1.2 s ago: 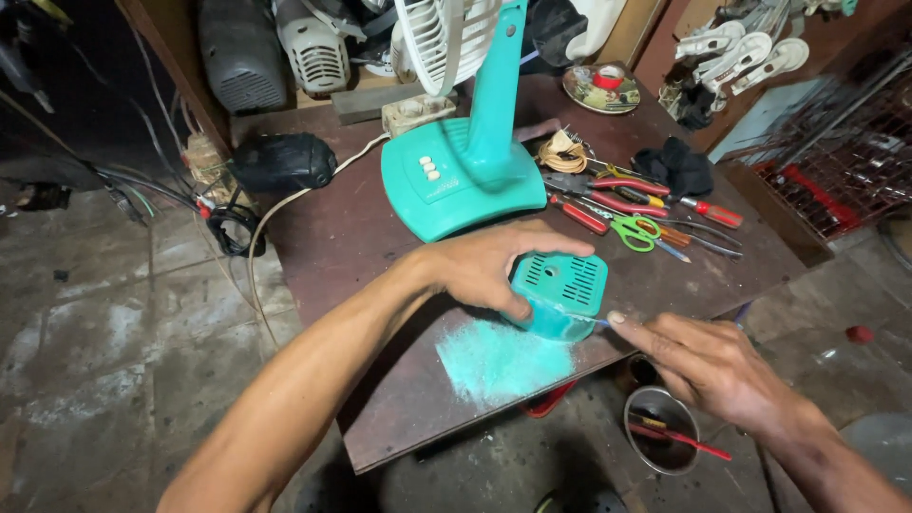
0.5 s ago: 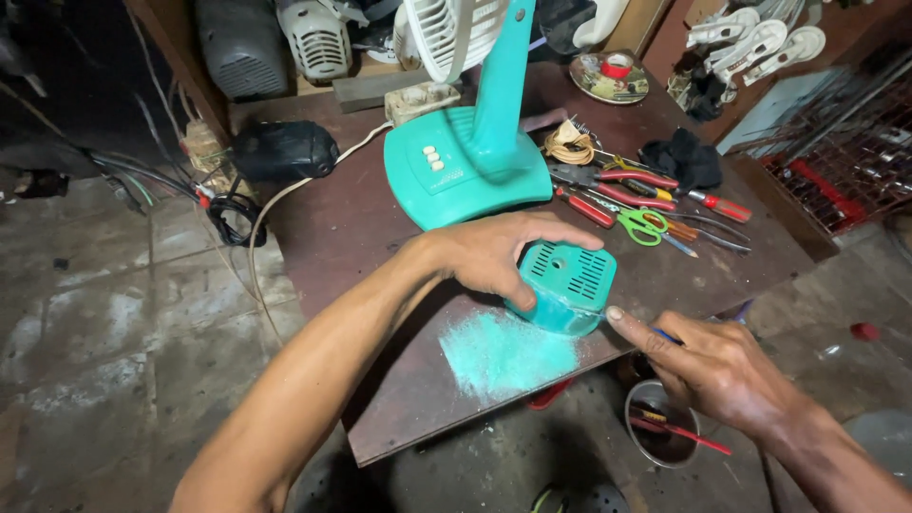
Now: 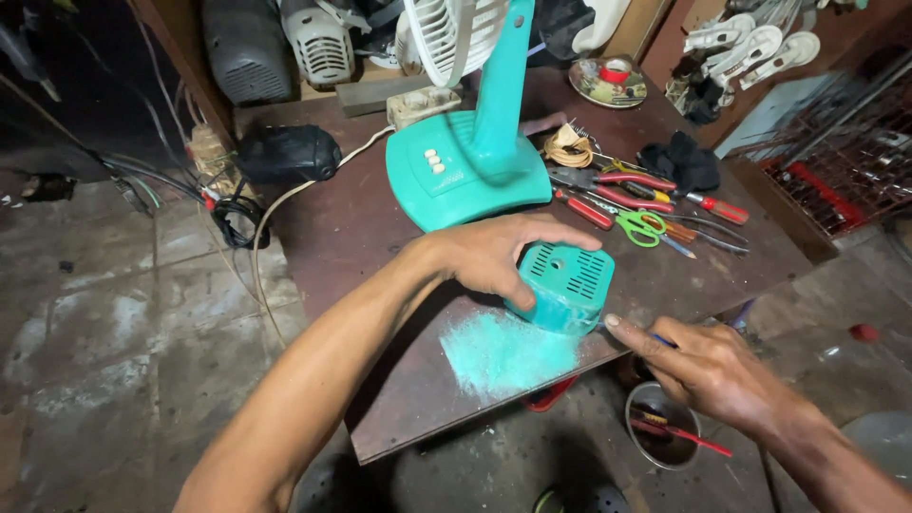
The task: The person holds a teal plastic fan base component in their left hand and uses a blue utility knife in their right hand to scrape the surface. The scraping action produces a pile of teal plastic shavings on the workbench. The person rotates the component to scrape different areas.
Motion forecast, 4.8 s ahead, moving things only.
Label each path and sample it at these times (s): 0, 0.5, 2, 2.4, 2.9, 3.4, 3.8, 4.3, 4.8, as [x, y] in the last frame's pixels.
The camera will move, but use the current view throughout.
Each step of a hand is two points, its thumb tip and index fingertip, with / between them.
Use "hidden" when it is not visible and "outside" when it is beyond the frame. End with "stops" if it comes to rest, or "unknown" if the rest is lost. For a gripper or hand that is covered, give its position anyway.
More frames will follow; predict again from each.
blue utility knife: [633, 332] [625, 332] [616, 339] [616, 341] [618, 339] [619, 325] [610, 316] [610, 317] [618, 319]
right hand: [650, 349]/[616, 320] [650, 347]/[611, 324] [641, 358]/[604, 336] [639, 360]/[604, 335] [637, 360]/[602, 334] [647, 351]/[616, 324] stops

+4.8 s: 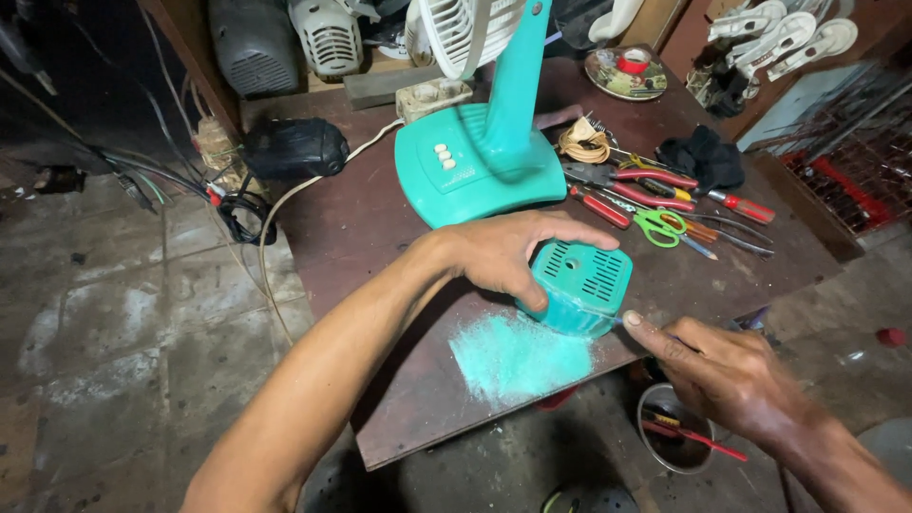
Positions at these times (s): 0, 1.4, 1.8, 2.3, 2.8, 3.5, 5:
teal vented plastic fan cover: [579, 286] [576, 281] [576, 281] [576, 281] [584, 280] [536, 269] [543, 271]
blue utility knife: [636, 323] [627, 346] [652, 344] [652, 346] [668, 323] [648, 329] [600, 299]
left hand: [534, 310]/[615, 246] [478, 295]/[532, 214] [50, 370]/[53, 390] [424, 326]/[451, 258] [558, 316]/[590, 213] [562, 290]/[592, 235] [574, 226]/[541, 242]
right hand: [669, 349]/[635, 324] [677, 410]/[641, 341] [705, 404]/[666, 344] [708, 390]/[673, 349] [699, 365]/[685, 319] [678, 361]/[659, 316] [631, 335]/[601, 292]

